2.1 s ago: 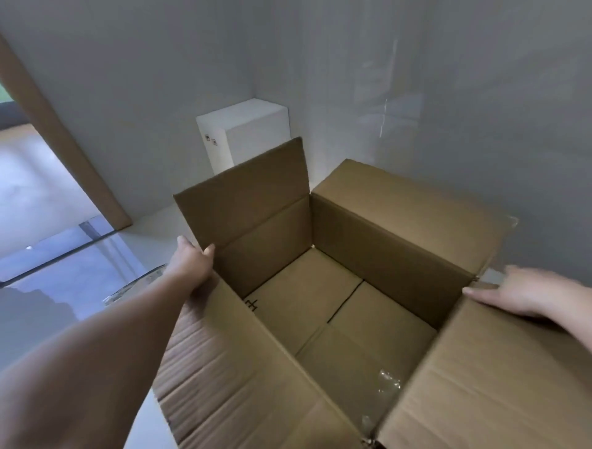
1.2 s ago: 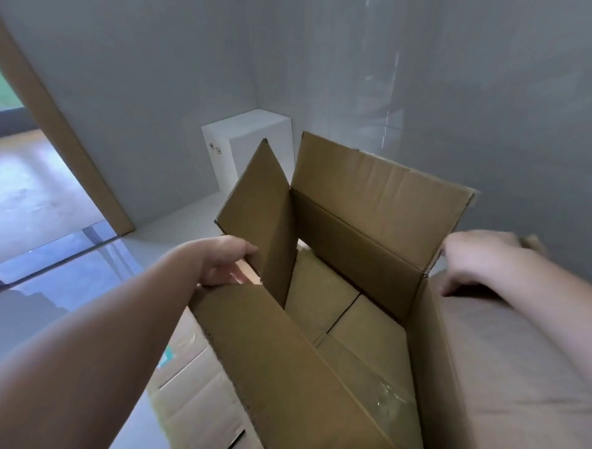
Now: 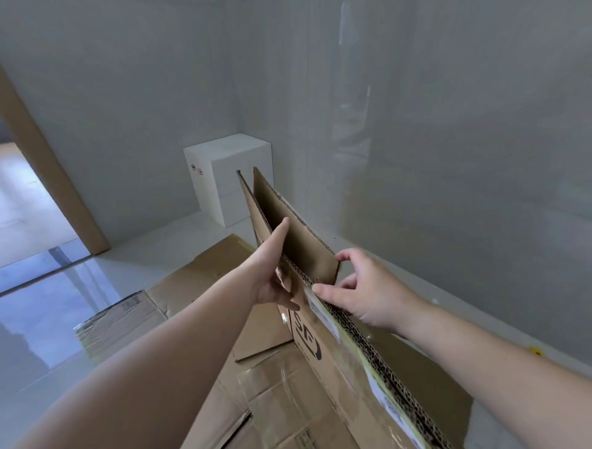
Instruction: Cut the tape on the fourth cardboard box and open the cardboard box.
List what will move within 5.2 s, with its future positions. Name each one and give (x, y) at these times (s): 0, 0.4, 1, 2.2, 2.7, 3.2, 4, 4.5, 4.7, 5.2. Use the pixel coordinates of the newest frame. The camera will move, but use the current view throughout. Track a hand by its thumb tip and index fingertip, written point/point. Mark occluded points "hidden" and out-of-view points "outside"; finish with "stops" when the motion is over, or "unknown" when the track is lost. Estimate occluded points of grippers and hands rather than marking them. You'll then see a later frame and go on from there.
brown SF Express cardboard box: (328, 329) (328, 337) (326, 324) (304, 130) (299, 325) (285, 363) (286, 374) stops
left hand: (294, 216)/(298, 256) (297, 253)/(291, 254) (279, 265)/(286, 252) (277, 103)/(289, 73) (175, 340)/(183, 337) (155, 414)/(158, 414) (223, 352)/(212, 327) (260, 298)/(254, 279) (259, 298)/(253, 278) (242, 307)/(235, 291)
right hand: (309, 285)/(328, 253) (310, 313)/(334, 251) (362, 217)/(375, 240) (346, 137)/(323, 112) (210, 390)/(206, 341) outside/(178, 428) (229, 426)/(237, 387) (289, 342)/(299, 319) (338, 326)/(356, 309) (332, 442)/(361, 420)

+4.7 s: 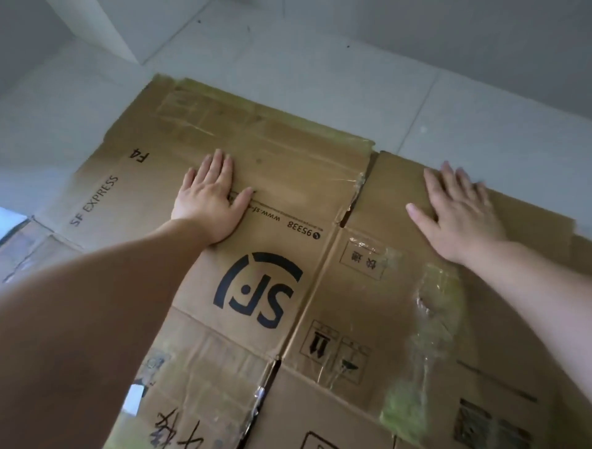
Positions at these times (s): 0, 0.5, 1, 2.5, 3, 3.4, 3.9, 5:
brown SF Express cardboard box: (324, 273) (324, 273) (324, 273) (321, 285) (337, 274) (360, 219) hidden hidden
flattened cardboard with Chinese lettering: (583, 264) (583, 264) (583, 264) outside outside outside outside hidden
left hand: (251, 186)/(228, 151) (228, 210)/(203, 182) (126, 408)/(79, 400) (79, 420)/(43, 414) outside/(38, 382) (65, 344)/outside unknown
right hand: (406, 204)/(425, 168) (453, 398)/(472, 338) outside/(430, 417) outside outside outside unknown

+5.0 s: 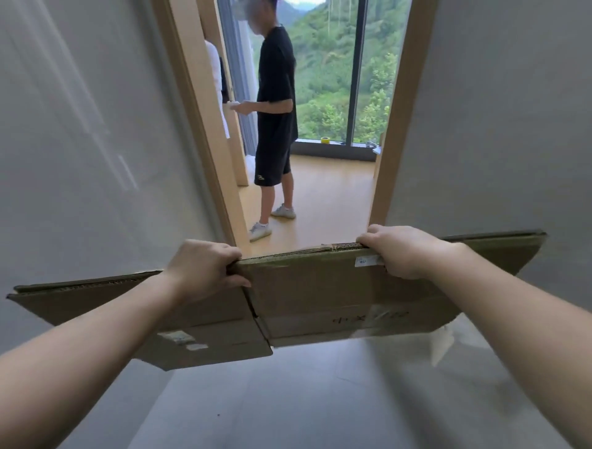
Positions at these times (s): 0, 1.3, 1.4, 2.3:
brown SF Express cardboard box: hidden (110, 364) (113, 364) (86, 366)
flattened cardboard with Chinese lettering: (301, 301) (121, 368) (125, 370) (110, 379)
left hand: (252, 281)/(233, 269) (111, 410)/(84, 413) (107, 415)/(81, 417) (72, 421)/(53, 414)
right hand: (384, 255)/(358, 246) (153, 323)/(148, 327) (148, 328)/(140, 333) (139, 333)/(131, 329)

